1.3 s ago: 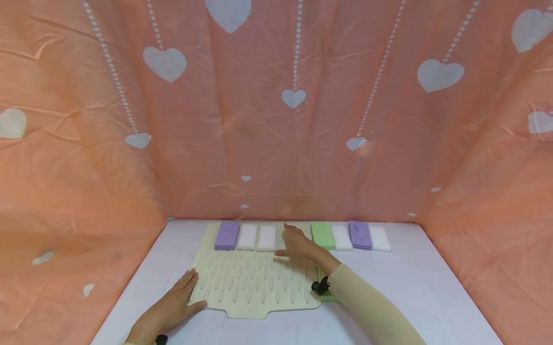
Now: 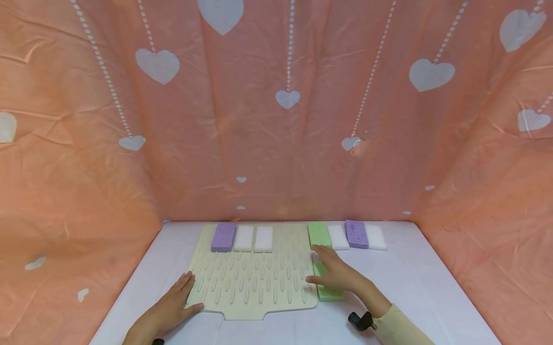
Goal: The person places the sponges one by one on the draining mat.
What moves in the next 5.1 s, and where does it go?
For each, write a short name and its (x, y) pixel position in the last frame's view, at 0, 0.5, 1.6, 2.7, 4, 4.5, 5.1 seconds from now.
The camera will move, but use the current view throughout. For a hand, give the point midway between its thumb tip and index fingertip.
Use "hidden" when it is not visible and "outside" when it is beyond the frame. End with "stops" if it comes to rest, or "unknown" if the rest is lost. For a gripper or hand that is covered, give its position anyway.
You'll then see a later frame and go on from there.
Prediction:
green sponge: (327, 285) (327, 285) (327, 285) hidden (314, 263) (305, 254) (297, 245)
right hand: (307, 262) (323, 273) (328, 281) unknown

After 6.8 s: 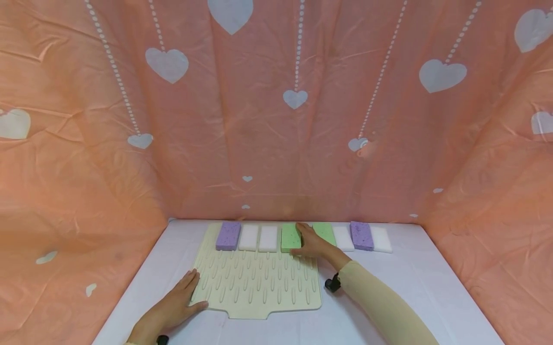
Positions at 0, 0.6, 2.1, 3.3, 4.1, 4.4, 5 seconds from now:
right hand: (290, 237) (292, 236) (351, 245) (376, 239) (377, 241) (379, 241) (383, 240)

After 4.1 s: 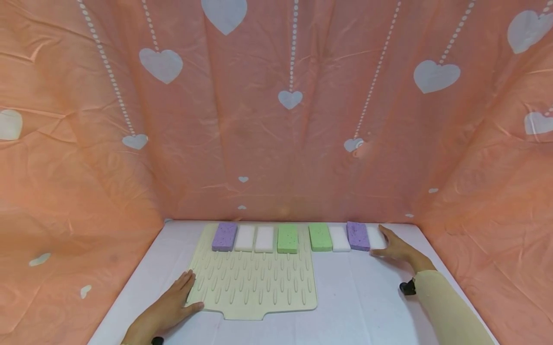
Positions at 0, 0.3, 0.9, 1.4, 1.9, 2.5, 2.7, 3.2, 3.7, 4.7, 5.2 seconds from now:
white sponge: (377, 238) (377, 238) (379, 238) (372, 237) (349, 240) (323, 246) (314, 248) (294, 254) (275, 259) (251, 268) (238, 269)
right hand: (373, 241) (375, 241) (378, 240) (370, 241) (348, 241) (321, 247) (313, 250) (292, 256) (273, 259) (248, 268) (234, 272)

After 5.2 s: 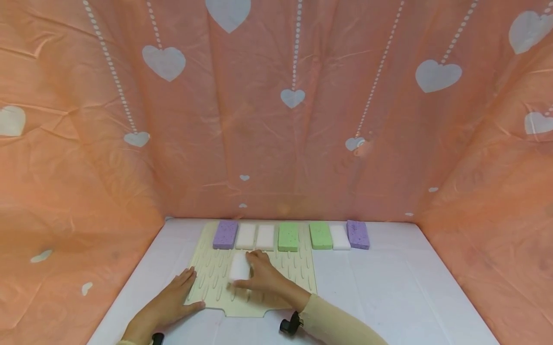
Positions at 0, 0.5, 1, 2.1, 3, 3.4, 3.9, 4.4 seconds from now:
white sponge: (239, 267) (228, 269) (219, 269) (213, 274) stops
right hand: (235, 270) (224, 271) (216, 272) (214, 270) (250, 260) (270, 257) (292, 257) (317, 252)

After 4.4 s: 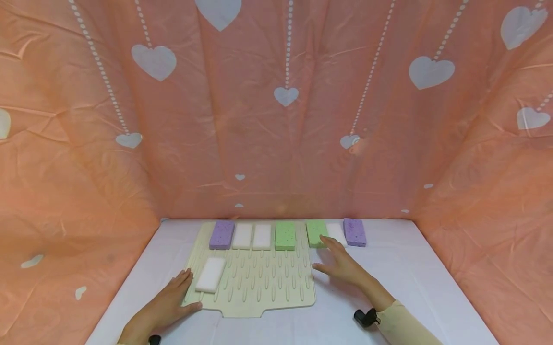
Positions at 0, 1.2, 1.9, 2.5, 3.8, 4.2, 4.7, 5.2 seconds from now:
purple sponge: (354, 232) (354, 232) (354, 232) (355, 231) (359, 230) (352, 229) (335, 233) (315, 242)
right hand: (313, 251) (350, 233) (349, 226) (351, 230) (356, 231) (350, 230) (333, 235) (313, 243)

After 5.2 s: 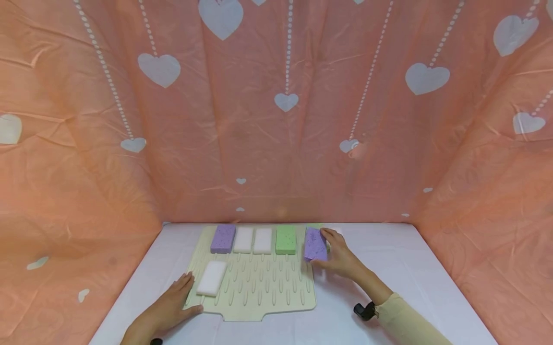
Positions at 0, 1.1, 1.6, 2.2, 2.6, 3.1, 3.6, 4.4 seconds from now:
purple sponge: (315, 244) (279, 263) (260, 271) (245, 274) (239, 275) stops
right hand: (314, 246) (276, 265) (257, 272) (242, 273) (237, 274) (233, 275) (235, 272) (265, 259)

